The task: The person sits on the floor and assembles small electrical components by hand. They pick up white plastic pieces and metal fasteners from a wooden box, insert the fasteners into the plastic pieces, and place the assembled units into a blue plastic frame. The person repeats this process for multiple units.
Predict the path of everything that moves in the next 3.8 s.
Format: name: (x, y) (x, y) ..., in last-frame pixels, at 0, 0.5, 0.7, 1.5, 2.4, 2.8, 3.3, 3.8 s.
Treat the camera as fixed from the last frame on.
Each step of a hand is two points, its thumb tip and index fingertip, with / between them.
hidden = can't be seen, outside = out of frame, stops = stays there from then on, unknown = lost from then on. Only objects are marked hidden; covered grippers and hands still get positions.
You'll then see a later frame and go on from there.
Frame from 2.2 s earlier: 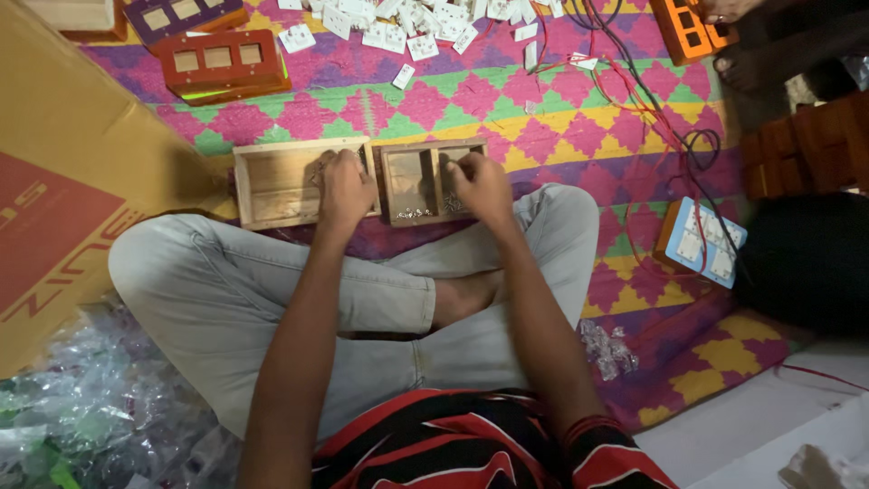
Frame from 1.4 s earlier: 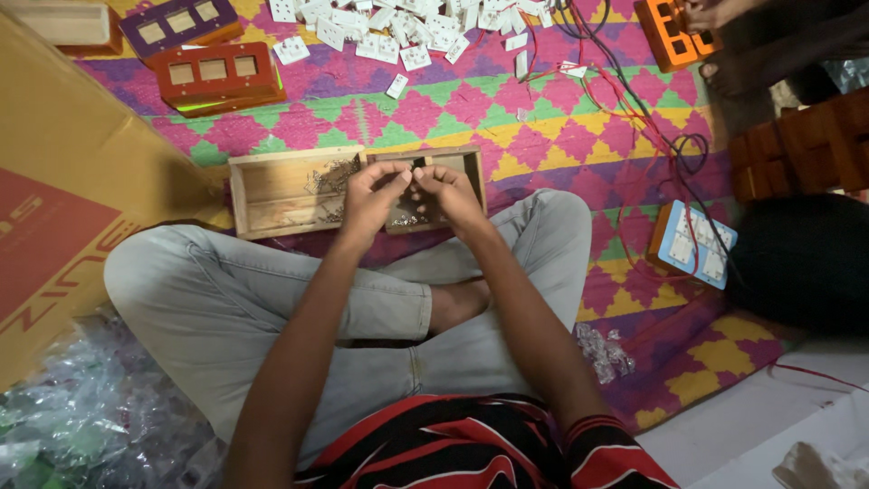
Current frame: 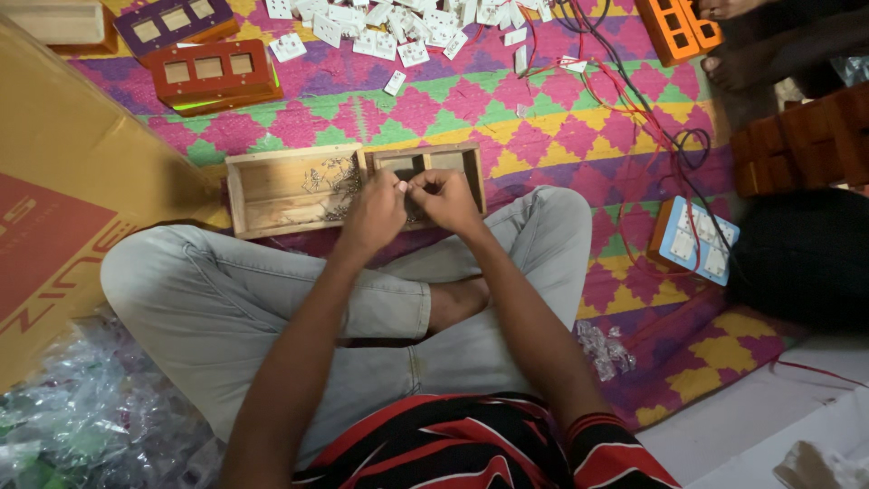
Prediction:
small metal fastener: (406, 187) (407, 185) (405, 188) (405, 189) (411, 186) (414, 185) (413, 197) (431, 192)
left hand: (402, 185)/(393, 188) (401, 176)/(391, 187) (399, 178)/(397, 191) (399, 174)/(390, 197) (381, 163)/(414, 155) (408, 182)/(420, 173) (407, 181)/(411, 200) (412, 183)/(400, 199)
right hand: (409, 186)/(412, 191) (409, 191)/(411, 188) (409, 191)/(409, 190) (407, 198)/(406, 197) (403, 197)/(408, 190) (419, 193)/(422, 188) (421, 203)/(426, 198) (441, 198)/(444, 193)

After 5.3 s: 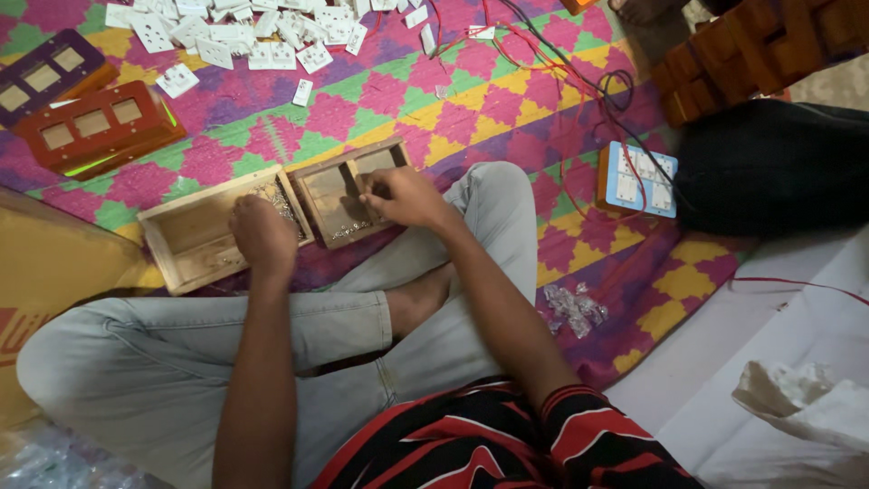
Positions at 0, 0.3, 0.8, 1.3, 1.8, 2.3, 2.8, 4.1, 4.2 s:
small metal fastener: hidden hidden (339, 184) (341, 186) (340, 189) (343, 189) (340, 192) (336, 198) (335, 201)
left hand: (272, 216)/(261, 207) (286, 184)/(288, 183) (333, 190)/(332, 179) (336, 192)/(336, 181) (335, 190)/(334, 186) (337, 187)/(332, 188) (336, 193)/(330, 191) (332, 194)/(326, 204) (328, 190)/(322, 210)
right hand: (364, 200)/(371, 194) (354, 203)/(358, 192) (347, 183)/(338, 188) (348, 189)/(340, 193) (343, 191)/(339, 197) (344, 192)/(342, 201) (348, 189)/(343, 193) (345, 206)/(342, 202) (345, 210)/(341, 205)

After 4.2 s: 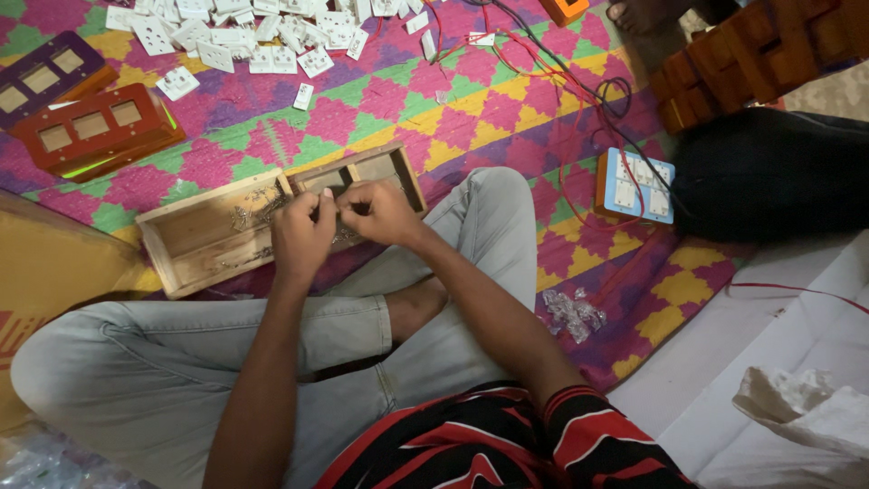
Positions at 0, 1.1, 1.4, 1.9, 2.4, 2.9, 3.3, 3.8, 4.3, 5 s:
left hand: (329, 193)/(322, 213) (317, 185)/(315, 219) (266, 183)/(318, 187) (321, 190)/(325, 174) (325, 185)/(324, 185) (317, 192)/(316, 201) (318, 198)/(319, 197) (319, 185)/(326, 209) (315, 186)/(329, 207) (330, 198)/(320, 210)
right hand: (346, 213)/(341, 208) (336, 233)/(331, 226) (322, 246)/(317, 238) (339, 194)/(331, 193) (339, 196)/(330, 197) (330, 199)/(330, 210) (334, 193)/(329, 201) (339, 206)/(331, 201) (343, 180)/(339, 202) (363, 180)/(376, 180)

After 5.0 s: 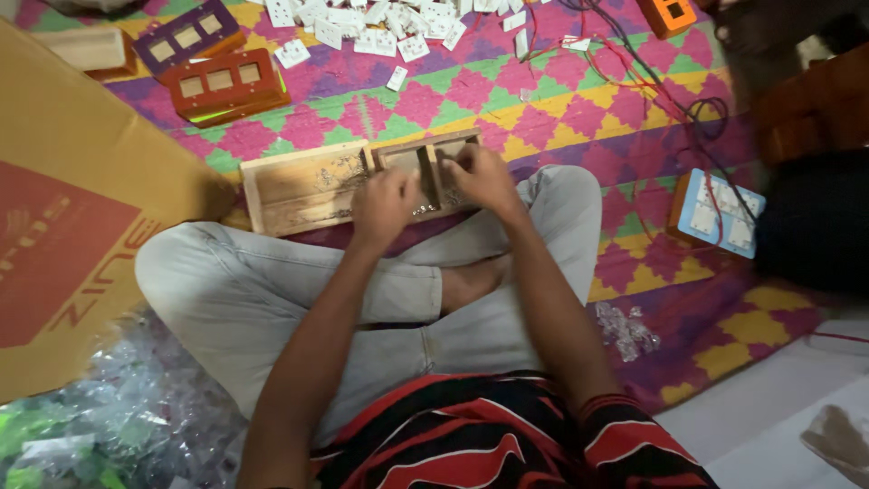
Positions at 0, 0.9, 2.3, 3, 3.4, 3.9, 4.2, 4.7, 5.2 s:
left hand: (413, 173)/(402, 183) (353, 205)/(350, 201) (369, 177)/(371, 174) (408, 170)/(416, 169) (410, 170)/(418, 168) (412, 170)/(411, 168) (411, 171)/(412, 169) (415, 177)/(411, 176) (409, 174)/(407, 179)
right hand: (445, 162)/(458, 163) (450, 166)/(465, 165) (422, 183)/(429, 184) (417, 177)/(415, 185) (421, 172)/(418, 180) (424, 170)/(418, 175) (427, 165)/(420, 174) (422, 173)/(417, 178) (418, 182)/(414, 182)

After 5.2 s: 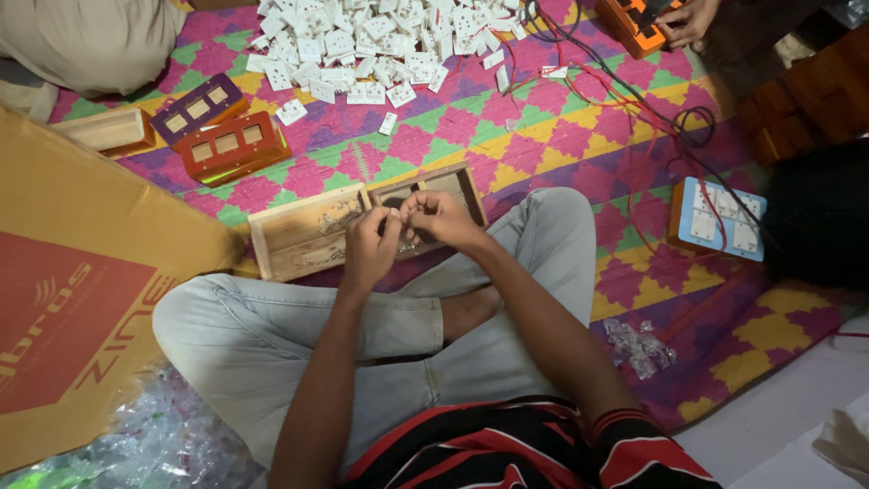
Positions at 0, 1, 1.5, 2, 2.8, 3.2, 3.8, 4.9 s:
right hand: (407, 218)/(403, 219) (404, 218)/(408, 218) (406, 224)/(409, 222) (412, 207)/(405, 199) (414, 214)/(402, 200) (410, 223)/(398, 204) (400, 207)/(402, 216) (401, 211)/(406, 214)

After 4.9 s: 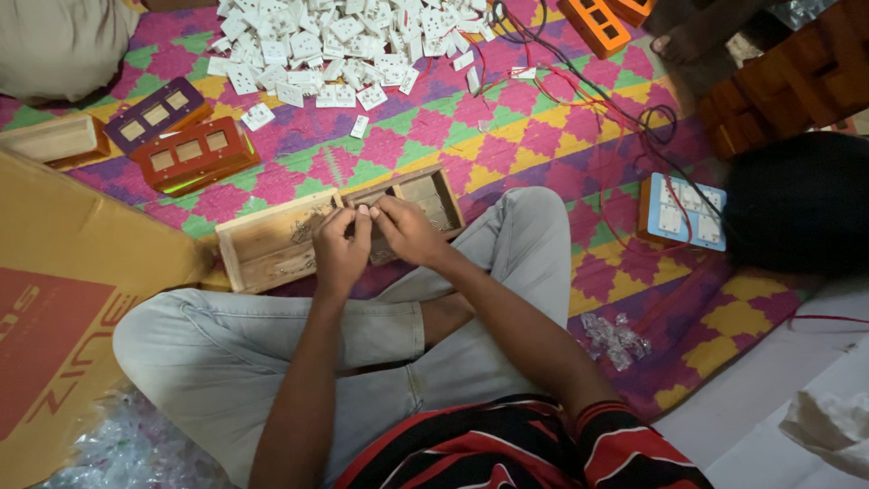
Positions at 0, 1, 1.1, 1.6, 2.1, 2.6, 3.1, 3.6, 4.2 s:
left hand: (365, 208)/(361, 220) (369, 209)/(358, 200) (365, 208)/(357, 201) (356, 201)/(360, 218) (370, 207)/(369, 212) (360, 202)/(357, 212) (348, 200)/(348, 210) (370, 205)/(367, 206) (358, 202)/(366, 202)
right hand: (372, 213)/(378, 217) (377, 204)/(374, 219) (376, 205)/(372, 221) (369, 217)/(374, 223) (379, 206)/(378, 220) (380, 205)/(379, 212) (373, 240)/(372, 244) (381, 209)/(379, 217) (376, 221)/(378, 223)

